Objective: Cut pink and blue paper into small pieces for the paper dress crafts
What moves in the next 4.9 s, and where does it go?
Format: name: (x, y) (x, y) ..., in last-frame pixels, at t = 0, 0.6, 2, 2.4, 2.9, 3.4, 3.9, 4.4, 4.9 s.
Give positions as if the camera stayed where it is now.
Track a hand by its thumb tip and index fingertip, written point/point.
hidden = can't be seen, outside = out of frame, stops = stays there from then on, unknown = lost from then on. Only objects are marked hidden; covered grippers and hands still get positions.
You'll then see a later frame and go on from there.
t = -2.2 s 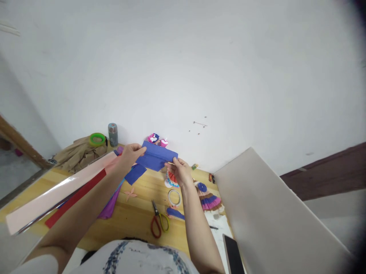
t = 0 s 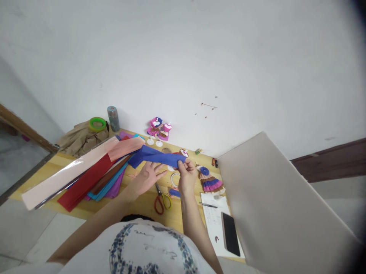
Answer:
large blue paper sheet: (160, 158) (160, 158) (171, 152) (175, 151) (177, 148) (178, 142) (177, 149) (177, 153) (172, 157)
right hand: (179, 161)/(180, 164) (178, 161)/(179, 154) (191, 154)/(192, 149) (197, 154)/(199, 148) (200, 151)/(202, 147) (202, 147)/(204, 146) (202, 145)/(204, 144) (190, 140)/(191, 140) (188, 141)/(186, 146)

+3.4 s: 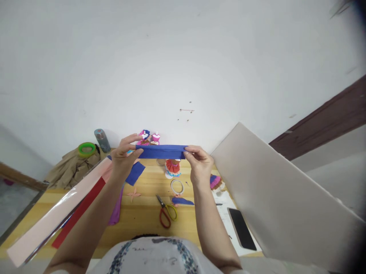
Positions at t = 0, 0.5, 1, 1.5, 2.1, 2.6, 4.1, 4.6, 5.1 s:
large blue paper sheet: (162, 152) (163, 159) (163, 162) (158, 168) (155, 169) (164, 160) (160, 149) (159, 154) (159, 154)
left hand: (142, 149)/(138, 153) (144, 146)/(138, 151) (164, 158)/(162, 152) unknown
right hand: (184, 151)/(185, 150) (183, 150)/(185, 148) (172, 148)/(173, 148) (168, 150)/(169, 155) (168, 151)/(170, 155) (175, 146)/(179, 150) (183, 139)/(180, 146) (183, 141)/(180, 148) (181, 143)/(179, 151)

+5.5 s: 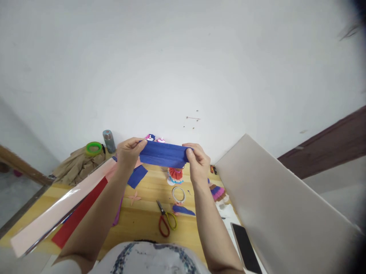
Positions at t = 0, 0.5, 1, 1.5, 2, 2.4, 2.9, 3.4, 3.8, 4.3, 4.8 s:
large blue paper sheet: (164, 155) (165, 158) (165, 160) (165, 158) (165, 160) (163, 160) (165, 166) (158, 171) (157, 173) (157, 174) (159, 165)
left hand: (146, 142)/(147, 142) (147, 143)/(146, 145) (147, 143)/(146, 145) (146, 143)/(146, 144) (146, 144)/(146, 145) (145, 145)/(144, 149) (143, 150)/(145, 143) (164, 168)/(161, 171) (161, 166)/(161, 168) (161, 165)/(159, 168) (159, 157)/(157, 162)
right hand: (188, 149)/(183, 150) (189, 150)/(186, 158) (189, 151)/(184, 152) (188, 151)/(184, 151) (188, 151)/(184, 150) (184, 152)/(182, 153) (178, 153)/(175, 157) (171, 155)/(167, 158) (164, 162)/(169, 165) (164, 165)/(163, 165) (183, 156)/(174, 158)

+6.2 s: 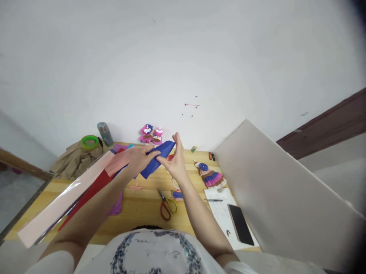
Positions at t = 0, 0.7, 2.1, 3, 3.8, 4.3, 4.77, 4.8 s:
large blue paper sheet: (158, 158) (156, 153) (152, 153) (154, 158) (151, 165) (150, 168) (153, 162) (153, 161)
right hand: (158, 156)/(175, 133) (179, 155)/(174, 146) unknown

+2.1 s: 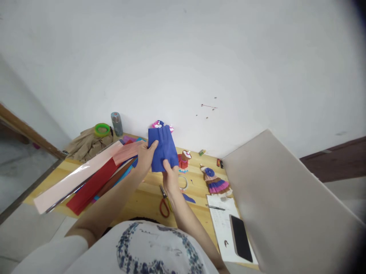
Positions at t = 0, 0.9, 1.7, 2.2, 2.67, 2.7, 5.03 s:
large blue paper sheet: (162, 148) (163, 154) (160, 160) (159, 163) (162, 157) (163, 157) (164, 150)
red and yellow scissors: (164, 202) (164, 202) (164, 202) (164, 202) (164, 202) (164, 202) (167, 193)

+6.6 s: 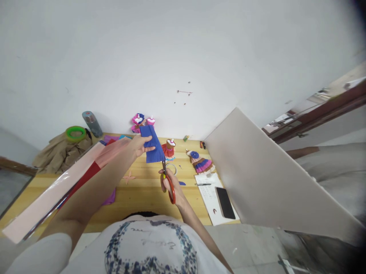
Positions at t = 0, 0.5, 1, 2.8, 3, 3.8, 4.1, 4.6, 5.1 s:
red and yellow scissors: (166, 178) (165, 175) (164, 173) (164, 172) (164, 172) (164, 172) (164, 172) (164, 171) (163, 169)
right hand: (164, 179)/(160, 175) (161, 176)/(157, 171) (158, 175)/(158, 171) (158, 170)/(157, 169) (159, 169)/(157, 169) (157, 169)/(160, 174) (158, 169)/(157, 171) (157, 170)/(156, 170) (157, 167)/(162, 174)

